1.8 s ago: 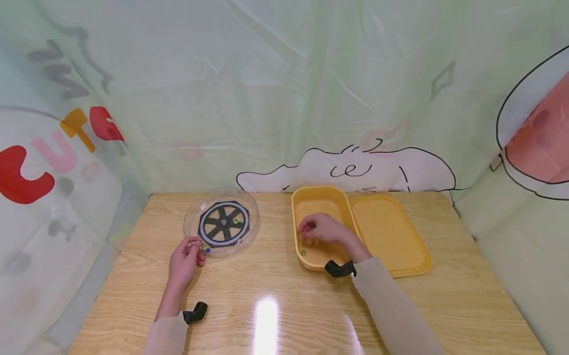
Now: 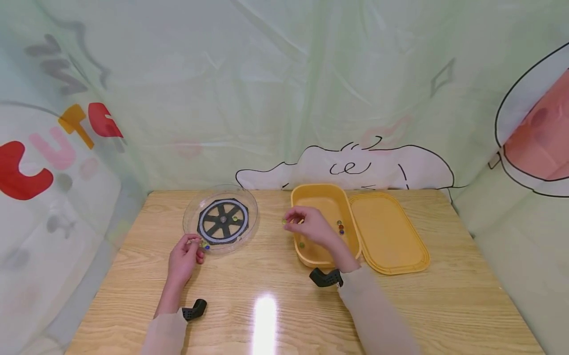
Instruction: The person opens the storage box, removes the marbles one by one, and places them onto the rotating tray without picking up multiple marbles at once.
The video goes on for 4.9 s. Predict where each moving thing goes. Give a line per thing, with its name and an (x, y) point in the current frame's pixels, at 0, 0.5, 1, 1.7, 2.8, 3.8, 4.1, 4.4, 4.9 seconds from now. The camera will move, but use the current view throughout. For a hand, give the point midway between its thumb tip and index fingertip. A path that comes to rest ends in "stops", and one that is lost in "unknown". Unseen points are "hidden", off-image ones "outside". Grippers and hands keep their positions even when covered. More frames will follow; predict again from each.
yellow-green glass marble: (285, 221) (261, 220) (242, 225) (237, 234) hidden hidden hidden hidden (216, 245)
right hand: (297, 224) (276, 221) (256, 227) (251, 235) (264, 221) (315, 213) (314, 225) (314, 239) (314, 246)

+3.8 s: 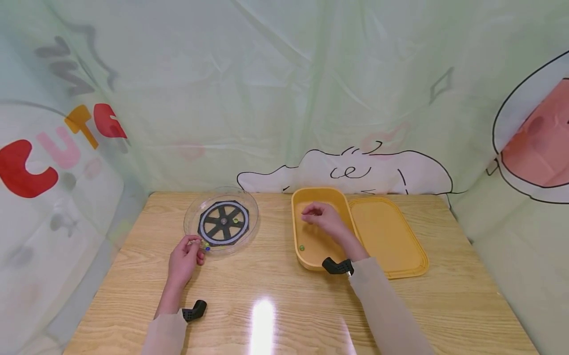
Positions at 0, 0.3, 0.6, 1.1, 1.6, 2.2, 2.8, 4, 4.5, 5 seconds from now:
green glass marble: (301, 248) (301, 248) (301, 248) (302, 247) (302, 246) (301, 239) (300, 231) (253, 220) (245, 228) (243, 232)
right hand: (315, 216) (315, 228) (314, 241) (314, 248) (314, 247) (312, 240) (312, 233) (267, 219) (258, 229) (256, 231)

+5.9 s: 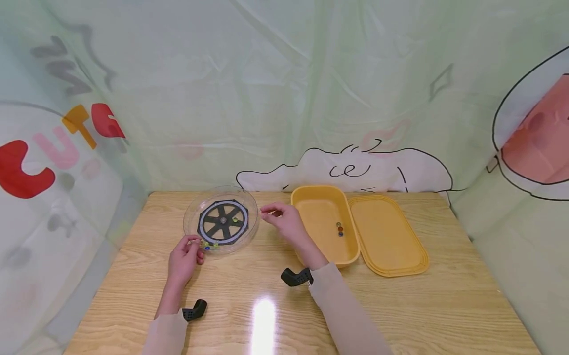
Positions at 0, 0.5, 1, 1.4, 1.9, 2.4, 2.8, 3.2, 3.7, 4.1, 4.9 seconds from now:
olive glass marble: (338, 225) (333, 230) (328, 236) (324, 241) (312, 241) (299, 242) hidden hidden hidden (298, 228) (278, 217)
right hand: (275, 213) (312, 206) (328, 213) (330, 215) (324, 233) (319, 244) (316, 230) (313, 233) (313, 235) (313, 230) (291, 218)

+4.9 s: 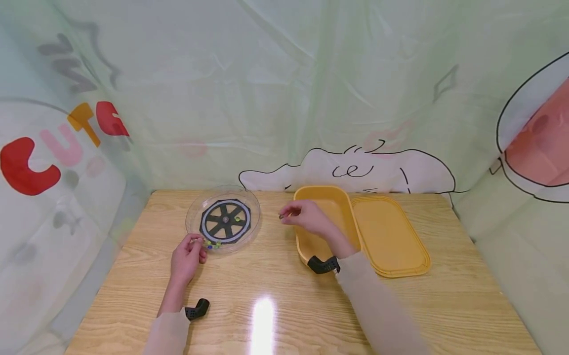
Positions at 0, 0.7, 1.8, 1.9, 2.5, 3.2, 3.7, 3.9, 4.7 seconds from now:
olive glass marble: (281, 217) (242, 223) (241, 233) (241, 233) hidden hidden hidden hidden hidden
right hand: (294, 218) (257, 225) (254, 231) (254, 231) (264, 221) (301, 209) (331, 222) (336, 228) (346, 247)

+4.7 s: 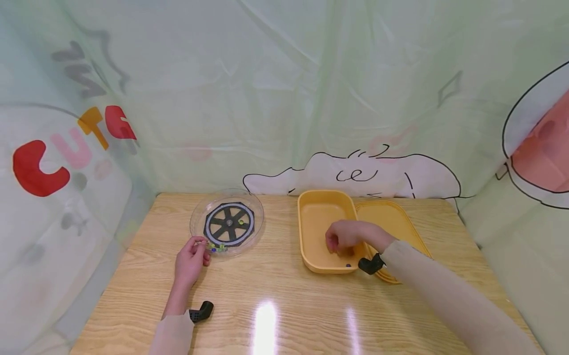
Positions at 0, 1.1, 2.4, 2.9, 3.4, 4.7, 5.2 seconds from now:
blue glass marble: (349, 264) hidden hidden hidden hidden (310, 239) (293, 223)
right hand: (349, 251) (355, 264) (348, 268) (346, 270) (343, 270) (323, 238) (306, 222)

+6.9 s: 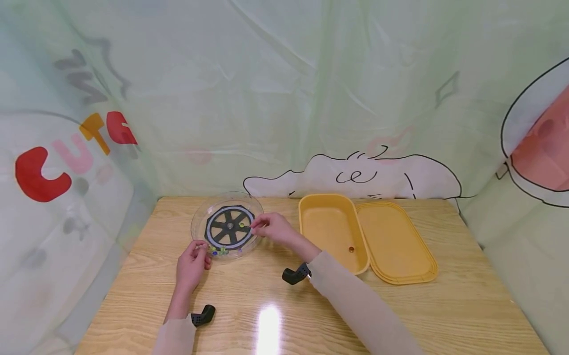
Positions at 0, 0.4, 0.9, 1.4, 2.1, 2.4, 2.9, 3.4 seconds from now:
red glass marble: (351, 248) (351, 248) (351, 248) (351, 248) (348, 258) (346, 263) (344, 270) hidden
right hand: (266, 229) (276, 224) (309, 216) (328, 229) (344, 249) (347, 254) (354, 264) (342, 267)

